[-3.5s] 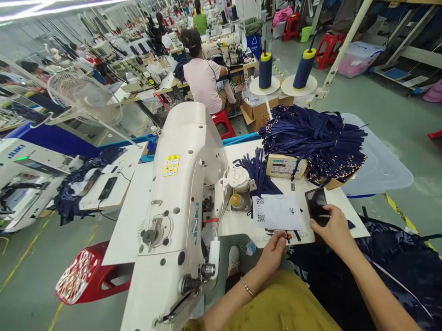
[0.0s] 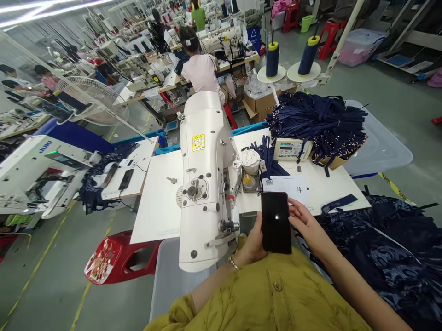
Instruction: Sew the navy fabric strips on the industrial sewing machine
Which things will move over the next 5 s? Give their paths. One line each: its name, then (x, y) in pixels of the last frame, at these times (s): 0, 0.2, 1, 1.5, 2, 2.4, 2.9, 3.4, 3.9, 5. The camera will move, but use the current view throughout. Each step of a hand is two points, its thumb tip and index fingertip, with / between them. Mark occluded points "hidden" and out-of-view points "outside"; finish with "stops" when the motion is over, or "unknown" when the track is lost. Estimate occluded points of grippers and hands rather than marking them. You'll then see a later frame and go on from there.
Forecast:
right hand: (290, 212)/(286, 197) (289, 218)/(284, 200) (283, 216)/(283, 198) (306, 234)/(300, 235) (295, 231)/(290, 215) (289, 202)/(283, 200) (289, 227)/(281, 202) (285, 235)/(279, 210) (285, 227)/(280, 212) (284, 246)/(280, 222)

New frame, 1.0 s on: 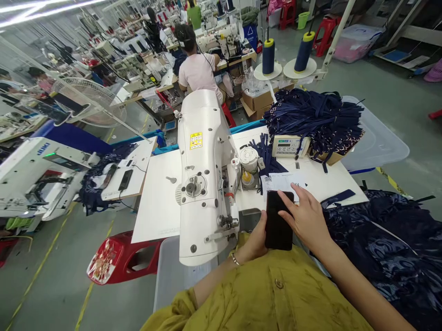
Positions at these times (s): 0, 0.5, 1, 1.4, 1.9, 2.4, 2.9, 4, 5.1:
right hand: (281, 212)/(281, 194) (304, 229)/(298, 229) (294, 226)/(288, 211) (286, 198)/(281, 196) (287, 222)/(279, 198) (283, 230)/(277, 205) (283, 223)/(278, 207) (283, 241)/(279, 218) (287, 228)/(292, 206)

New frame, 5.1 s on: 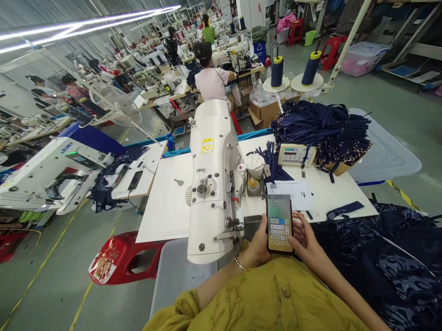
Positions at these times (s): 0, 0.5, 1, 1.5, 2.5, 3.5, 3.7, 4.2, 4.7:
right hand: (292, 234)/(297, 213) (292, 232)/(286, 214) (297, 227)/(290, 213) (301, 232)/(295, 214) (324, 229)/(310, 215) (296, 247)/(291, 234) (309, 236)/(306, 223) (288, 235)/(286, 224) (302, 229)/(294, 230)

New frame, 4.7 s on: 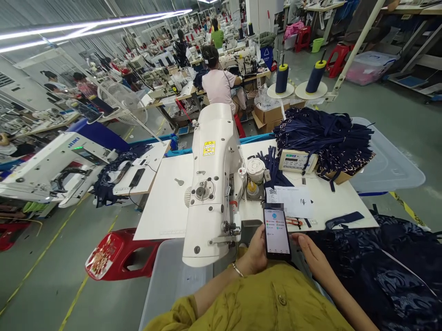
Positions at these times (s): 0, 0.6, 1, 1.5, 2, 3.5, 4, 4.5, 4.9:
black smartphone: (276, 231) (279, 230) (280, 230) (281, 234) (280, 237) stops
right hand: (299, 238)/(291, 238) (297, 241)/(289, 243) (298, 242)/(290, 243) (306, 228)/(296, 225) (293, 219)/(288, 210) (289, 238)/(285, 220) (288, 240)/(285, 221) (288, 245)/(285, 221) (287, 247)/(287, 221)

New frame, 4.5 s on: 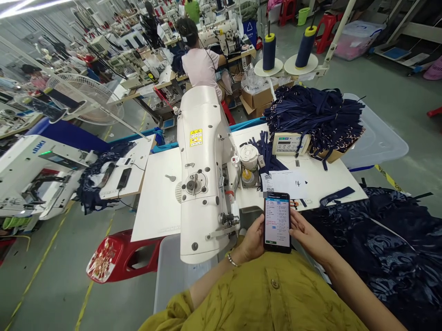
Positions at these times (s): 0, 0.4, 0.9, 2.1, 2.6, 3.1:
right hand: (287, 228)/(283, 205) (286, 229)/(284, 204) (287, 229)/(284, 205) (290, 206)/(286, 196) (291, 206)/(284, 199) (289, 220)/(284, 207)

